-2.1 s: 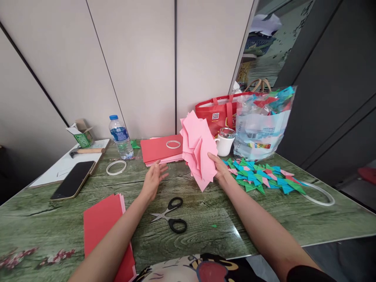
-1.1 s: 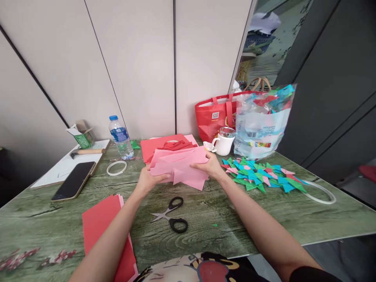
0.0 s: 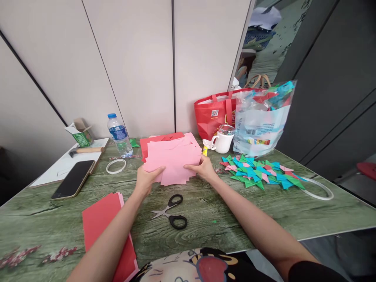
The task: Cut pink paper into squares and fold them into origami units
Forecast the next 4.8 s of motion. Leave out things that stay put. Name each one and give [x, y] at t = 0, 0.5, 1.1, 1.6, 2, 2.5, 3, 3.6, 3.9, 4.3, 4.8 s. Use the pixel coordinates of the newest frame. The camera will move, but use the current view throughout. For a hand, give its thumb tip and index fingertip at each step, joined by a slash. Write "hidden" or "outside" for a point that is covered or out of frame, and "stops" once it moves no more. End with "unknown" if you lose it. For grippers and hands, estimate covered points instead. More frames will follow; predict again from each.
stack of small pink and red paper pieces: [173, 160] [179, 156] [179, 161] [175, 164] [176, 166] [176, 164] [176, 168] [175, 168] [180, 169] [177, 171] [175, 172]
left hand: [166, 168]/[160, 162] [167, 170]/[149, 150] [172, 173]/[155, 151] unknown
right hand: [185, 167]/[189, 157] [186, 162]/[189, 156] [183, 165]/[186, 159] [181, 173]/[186, 157] [186, 170]/[188, 158] [184, 170]/[186, 155] [184, 174]/[183, 161] [184, 177]/[182, 163] [182, 180]/[180, 166] [181, 181]/[179, 165] [180, 173]/[183, 157]

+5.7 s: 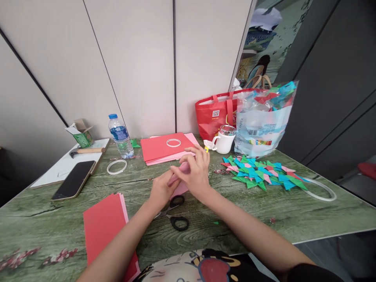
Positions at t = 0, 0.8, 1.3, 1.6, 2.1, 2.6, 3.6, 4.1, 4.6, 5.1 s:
stack of small pink and red paper pieces: [180, 177] [178, 178] [181, 177] [180, 173] [179, 177] [180, 179] [183, 187] [182, 187] [181, 180] [177, 183]
left hand: [180, 180]/[180, 172] [174, 177]/[171, 160] [177, 180]/[171, 159] [174, 177]/[168, 157] [178, 179]/[170, 161] [178, 183]/[173, 168] [181, 188]/[176, 178] [179, 185]/[174, 172] [172, 172]/[165, 161] [165, 167]/[161, 168]
right hand: [174, 168]/[180, 163] [182, 179]/[185, 166] [187, 177]/[192, 156] [187, 175]/[192, 162] [187, 181]/[188, 173] [188, 182]/[187, 171] [186, 185]/[186, 164] [185, 186]/[189, 168] [185, 182]/[189, 176] [183, 188]/[185, 170]

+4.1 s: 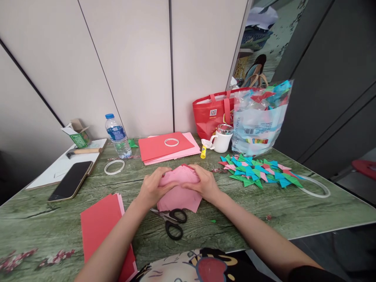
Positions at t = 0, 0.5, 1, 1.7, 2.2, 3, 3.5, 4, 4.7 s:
stack of small pink and red paper pieces: [179, 186] [178, 179] [175, 182] [175, 178] [177, 182] [178, 187] [178, 185] [177, 180] [181, 179]
left hand: [176, 184]/[171, 172] [169, 171]/[162, 160] [162, 167]/[158, 168] [157, 164]/[160, 164] [162, 171]/[164, 172] [164, 173]/[164, 176] [160, 170]/[161, 171] [155, 168]/[161, 166] [178, 179]/[173, 164]
right hand: [182, 185]/[186, 167] [182, 181]/[186, 175] [180, 187]/[182, 169] [180, 182]/[185, 174] [177, 188]/[187, 164] [175, 186]/[179, 168] [178, 184]/[188, 158] [181, 179]/[189, 165] [185, 174]/[197, 162]

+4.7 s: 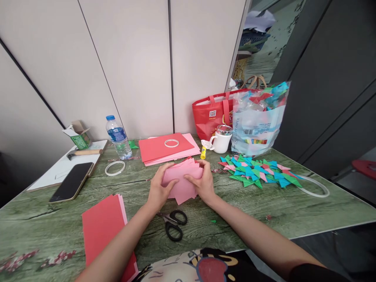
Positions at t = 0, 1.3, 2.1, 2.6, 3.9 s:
stack of small pink and red paper pieces: [182, 179] [186, 184] [181, 181] [177, 174] [175, 174]
left hand: [178, 179]/[173, 165] [180, 184]/[179, 174] [174, 178]/[171, 166] [171, 174]/[159, 157] [169, 181]/[161, 167]
right hand: [185, 175]/[197, 162] [194, 171]/[191, 170] [196, 166]/[195, 164] [184, 184]/[187, 167] [185, 182]/[186, 173]

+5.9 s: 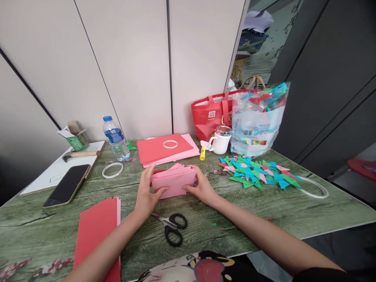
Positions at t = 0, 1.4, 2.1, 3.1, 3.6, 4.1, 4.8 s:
right hand: [183, 187]/[187, 166] [180, 189]/[177, 174] [182, 181]/[176, 174] [182, 181]/[175, 170] [192, 178]/[188, 169] [185, 184]/[175, 176] [185, 186]/[183, 168]

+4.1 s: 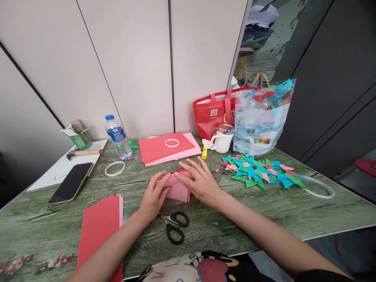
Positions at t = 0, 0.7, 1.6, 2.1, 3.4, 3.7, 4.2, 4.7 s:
stack of small pink and red paper pieces: [177, 186] [179, 183] [174, 176] [172, 182] stops
left hand: [168, 188]/[171, 175] [168, 186]/[170, 176] [168, 182]/[162, 169] [167, 182]/[157, 166] [167, 185]/[164, 171] stops
right hand: [186, 182]/[176, 174] [186, 185]/[185, 166] [184, 182]/[187, 168] [178, 194]/[186, 167] [182, 187]/[178, 169] [182, 186]/[179, 167] stops

